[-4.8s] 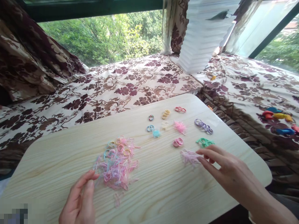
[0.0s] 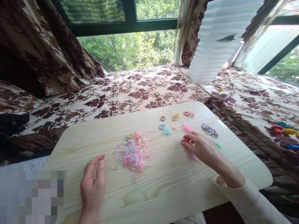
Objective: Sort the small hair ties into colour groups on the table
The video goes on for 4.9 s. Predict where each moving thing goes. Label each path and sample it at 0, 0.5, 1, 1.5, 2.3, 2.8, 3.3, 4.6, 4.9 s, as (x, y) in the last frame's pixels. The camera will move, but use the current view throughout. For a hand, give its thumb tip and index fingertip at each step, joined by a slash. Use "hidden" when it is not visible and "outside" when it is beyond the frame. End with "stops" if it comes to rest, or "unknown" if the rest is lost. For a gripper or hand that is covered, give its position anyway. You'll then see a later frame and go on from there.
thin pink hair tie: (148, 166) (148, 166) (148, 166) (148, 166) (148, 166) (148, 166) (148, 167) (163, 169) (165, 168)
right hand: (182, 141)/(184, 142) (190, 150)/(190, 149) (220, 157)/(217, 156) (166, 173)/(162, 170) (155, 166)/(156, 166) (152, 164)/(154, 168) (152, 164)/(153, 168) (168, 170)/(163, 171) (172, 170)/(165, 170)

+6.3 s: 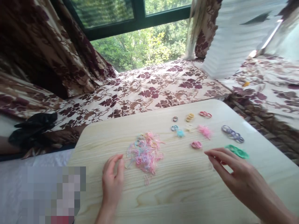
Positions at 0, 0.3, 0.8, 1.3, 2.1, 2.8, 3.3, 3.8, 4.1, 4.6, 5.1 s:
thin pale yellow hair tie: hidden hidden hidden hidden hidden hidden hidden (162, 159) (168, 158) (172, 161) (184, 133)
right hand: (210, 157)/(204, 155) (172, 175)/(165, 171) (156, 184)/(149, 180) (153, 167)/(150, 158) (161, 159)/(165, 163) (162, 158)/(162, 159) (164, 158)/(165, 161) (163, 158)/(165, 161) (169, 158)/(171, 161) (174, 161)/(173, 161) (184, 137)/(184, 136)

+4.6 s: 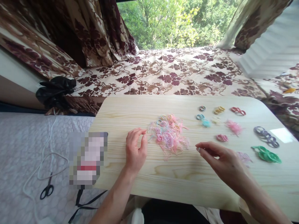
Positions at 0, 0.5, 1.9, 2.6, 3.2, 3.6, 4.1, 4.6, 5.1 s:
thin pale yellow hair tie: (196, 147) (216, 123) (210, 119) hidden hidden hidden hidden hidden hidden
right hand: (199, 147)/(195, 148) (217, 127)/(213, 127) (213, 121)/(210, 121) (183, 146)/(175, 144) (173, 138)/(169, 138) (172, 138)/(168, 137) (177, 140)/(175, 142) (183, 144)/(182, 149) (183, 145)/(182, 148)

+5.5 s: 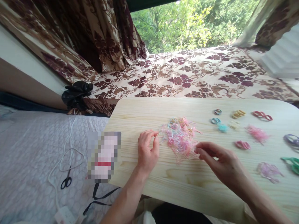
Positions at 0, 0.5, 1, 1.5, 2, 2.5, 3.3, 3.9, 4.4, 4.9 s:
thin pale yellow hair tie: hidden hidden hidden (196, 148) (200, 147) (201, 145) (237, 125) hidden hidden hidden
right hand: (198, 148)/(195, 151) (198, 149)/(196, 152) (200, 149)/(196, 151) (200, 150)/(198, 151) (202, 148)/(200, 148) (207, 147)/(204, 148) (241, 126)/(235, 125) (193, 152)/(183, 148) (191, 147)/(185, 146) (183, 142)/(182, 145)

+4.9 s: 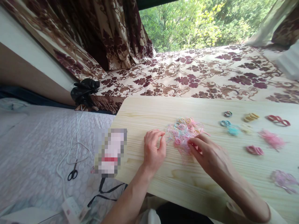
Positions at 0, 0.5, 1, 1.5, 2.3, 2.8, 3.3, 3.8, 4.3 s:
thin lilac hair tie: hidden (209, 154) (211, 164) (235, 179) (232, 175) (293, 186) hidden hidden hidden
left hand: (162, 137)/(166, 135) (163, 137)/(166, 135) (162, 137)/(166, 135) (162, 137)/(165, 136) (160, 135)/(162, 133) (160, 133)/(163, 131) stops
right hand: (191, 143)/(189, 146) (213, 154)/(210, 158) (216, 163)/(215, 172) (243, 179)/(241, 183) (244, 181)/(236, 179) (296, 192)/(280, 182) (239, 185)/(228, 176) (238, 184)/(227, 174) (234, 183)/(225, 174)

